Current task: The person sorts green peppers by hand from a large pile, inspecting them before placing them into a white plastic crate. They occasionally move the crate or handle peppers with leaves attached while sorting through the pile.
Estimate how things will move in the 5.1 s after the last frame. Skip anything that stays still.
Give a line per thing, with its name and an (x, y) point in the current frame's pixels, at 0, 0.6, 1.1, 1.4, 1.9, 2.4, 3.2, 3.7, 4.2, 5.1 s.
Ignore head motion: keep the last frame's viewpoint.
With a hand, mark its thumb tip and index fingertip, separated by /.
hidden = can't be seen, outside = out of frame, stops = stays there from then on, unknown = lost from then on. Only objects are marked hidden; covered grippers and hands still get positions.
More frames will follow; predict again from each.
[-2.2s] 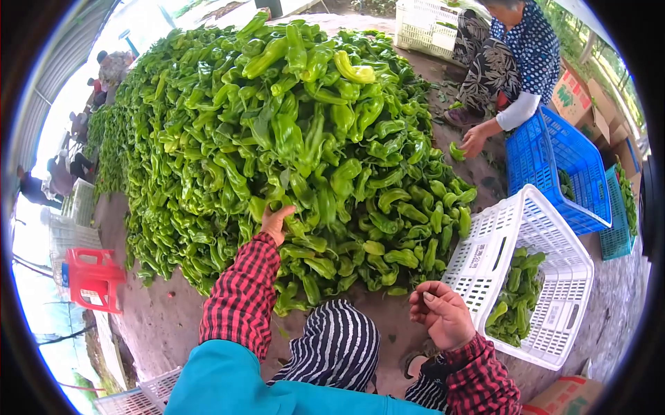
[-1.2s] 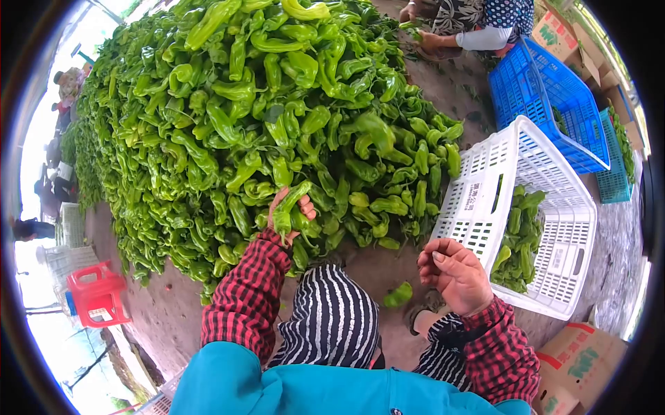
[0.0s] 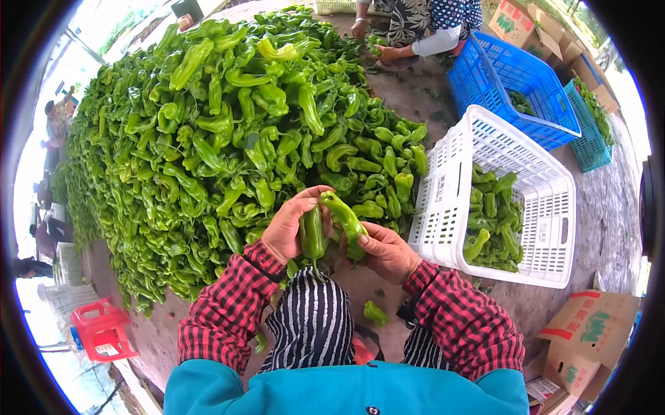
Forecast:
slender light green pepper: (346, 221) (516, 117) hidden hidden hidden hidden hidden hidden hidden hidden
smooth green pepper with stem: (313, 233) (369, 243) (372, 212) (386, 213) (517, 191) hidden hidden hidden hidden hidden
short plump green pepper: (375, 312) (375, 312) (375, 312) (375, 312) (375, 312) (375, 312) (369, 281) (379, 243) (533, 208) hidden
left hand: (314, 197)/(329, 191) (357, 202)/(360, 198) (350, 173)/(366, 181) (338, 166)/(373, 170) (345, 166)/(365, 175) (341, 161)/(358, 168) (312, 158)/(326, 163) (315, 160)/(326, 163) (334, 163)/(337, 163) (292, 152)/(290, 130)
right hand: (365, 231)/(345, 226) (525, 166)/(493, 153) (401, 211)/(375, 227) (397, 234)/(390, 215) (510, 203)/(526, 197) (373, 287)/(367, 277) (363, 289)/(370, 271) (402, 232)/(366, 232) (538, 212)/(515, 194) (391, 242)/(383, 234)

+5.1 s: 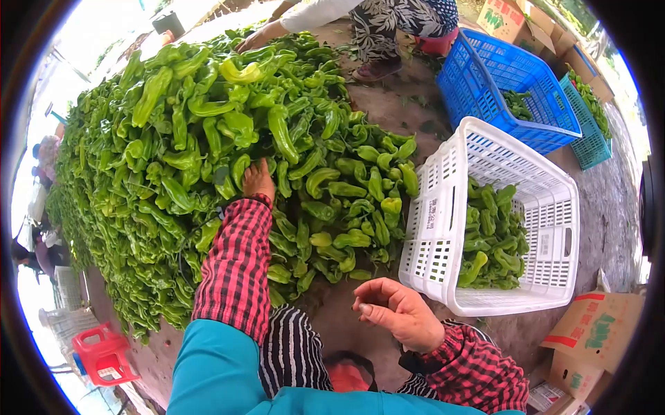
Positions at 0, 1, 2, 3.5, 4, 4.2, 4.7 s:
ridged green pepper with stem: hidden (302, 237) (363, 297) (395, 233) (417, 222) (410, 232) (389, 241)
long green pepper: hidden hidden hidden (337, 218) (444, 208) (442, 214) (420, 227)
curved green pepper: hidden hidden hidden (286, 255) (311, 247) (323, 237) (333, 243)
left hand: (266, 182)/(263, 158) (282, 233)/(306, 242) (312, 180)/(296, 179) (253, 265)/(293, 239) (287, 257)/(301, 228) (301, 239)/(319, 223) (334, 238)/(305, 198)
right hand: (365, 307)/(357, 293) (353, 284)/(356, 261) (366, 317)/(366, 279) (420, 242)/(374, 221) (400, 256)/(419, 204) (387, 264)/(418, 215) (369, 268)/(400, 224)

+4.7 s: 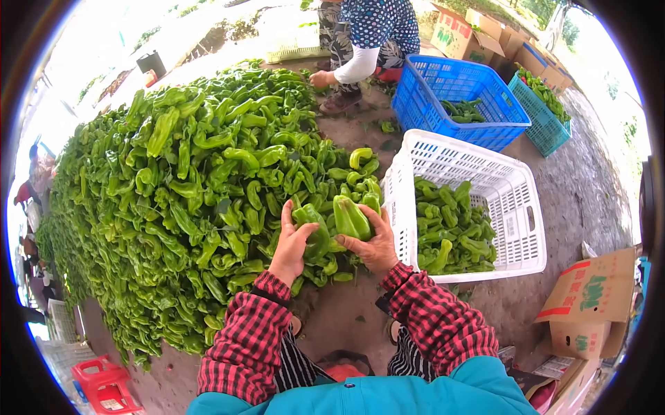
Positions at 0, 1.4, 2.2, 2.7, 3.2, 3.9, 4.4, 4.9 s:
ridged green pepper with stem: (350, 218) (350, 219) (469, 195) hidden hidden hidden hidden hidden
long green pepper: (370, 205) (344, 258) hidden hidden hidden hidden hidden hidden
curved green pepper: (313, 230) (326, 228) (460, 213) hidden hidden hidden hidden hidden
left hand: (313, 224)/(290, 202) (315, 232)/(315, 218) (319, 227)/(322, 222) (323, 228)/(324, 223) (283, 213)/(283, 211) (241, 197)/(229, 188) (272, 252)/(265, 239) (261, 247)/(250, 231)
right hand: (339, 238)/(357, 206) (346, 234)/(334, 219) (484, 201)/(475, 193) (413, 210)/(427, 197) (405, 226)/(420, 197) stops

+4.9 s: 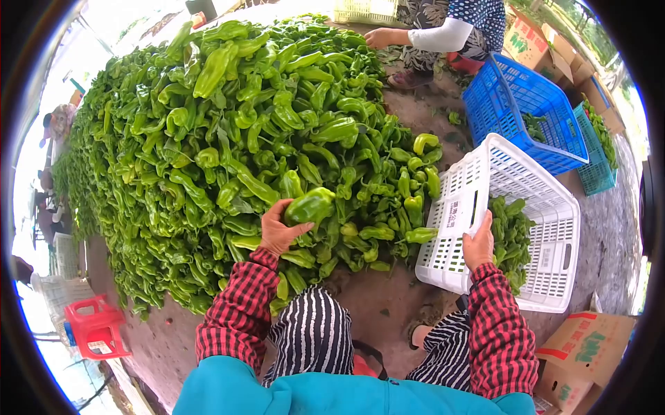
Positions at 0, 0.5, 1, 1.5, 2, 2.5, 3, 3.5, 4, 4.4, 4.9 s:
long grooved green pepper: hidden (289, 187) (368, 168) (415, 199) (382, 185) (334, 171) (386, 187) (426, 198) (531, 221) hidden hidden
glossy light green pepper: (310, 206) (328, 209) (403, 205) (445, 225) (419, 220) (384, 193) (443, 225) (440, 223) (540, 235) hidden hidden
left hand: (310, 224)/(301, 203) (281, 193)/(306, 190) (364, 170)/(386, 186) (430, 216)/(424, 203) (398, 196)/(396, 194) (317, 172)/(354, 169) (388, 201)/(395, 188) (416, 209)/(419, 196) (417, 214)/(417, 207) (428, 256)/(422, 242) (269, 180)/(252, 172)
right hand: (469, 234)/(492, 208) (467, 234)/(490, 209) (456, 232)/(490, 213) (422, 265)/(412, 248) (426, 241)/(420, 269) (391, 276)/(407, 226) (447, 234)/(435, 218) (457, 229)/(438, 215) (555, 245)/(539, 229) (468, 234)/(490, 214) (465, 242)/(488, 218)

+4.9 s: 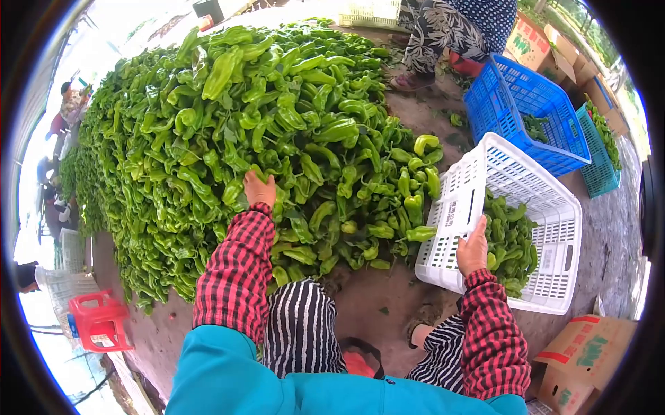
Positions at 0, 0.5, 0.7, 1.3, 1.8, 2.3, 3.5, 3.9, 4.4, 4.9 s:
wrinkled green pepper: hidden hidden hidden hidden hidden hidden (412, 251) (409, 257) (431, 270) (437, 273)
large curved green pepper: hidden hidden hidden hidden hidden hidden (432, 224) (420, 222) (433, 235) (440, 237)
straight green pepper with stem: hidden hidden hidden hidden hidden hidden (401, 277) (396, 278) (409, 291) (416, 292)
left hand: (273, 177)/(257, 170) (296, 196)/(286, 179) (304, 223)/(305, 202) (311, 236)/(312, 214) (305, 210)/(303, 179) (292, 208)/(288, 180) (389, 227)/(411, 194) (387, 230)/(402, 191) (398, 244)/(414, 202) (405, 244)/(423, 204)

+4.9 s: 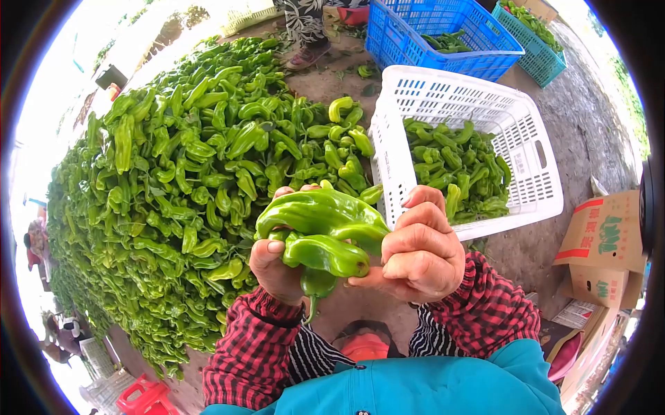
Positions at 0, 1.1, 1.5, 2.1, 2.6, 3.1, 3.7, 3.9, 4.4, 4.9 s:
wrinkled green pepper: (326, 255) (373, 190) (377, 180) (407, 134) (396, 139) hidden hidden hidden hidden hidden
large curved green pepper: (322, 213) (313, 202) (343, 212) (336, 214) (311, 200) (314, 215) (269, 258) (261, 253) (311, 223) (402, 138)
straight green pepper with stem: (318, 281) (323, 247) (331, 249) (319, 256) (301, 243) (310, 250) (328, 201) (347, 186) (342, 226) (440, 159)
left hand: (275, 240)/(292, 186) (270, 200)/(317, 188) (280, 198)/(322, 187) (276, 193)/(320, 184) (254, 196)/(296, 185) (250, 194)/(279, 190) (223, 208)/(252, 233) (216, 199)/(227, 220) (251, 187)/(278, 188) (251, 185)/(272, 191)
right hand: (360, 285)/(390, 268) (424, 177)/(418, 167) (438, 180)/(431, 154) (450, 142)/(436, 128) (443, 126)/(435, 127) (346, 183)/(323, 197) (335, 215)/(323, 200) (360, 187)/(345, 171) (345, 208)/(311, 215) (465, 145)/(425, 141)

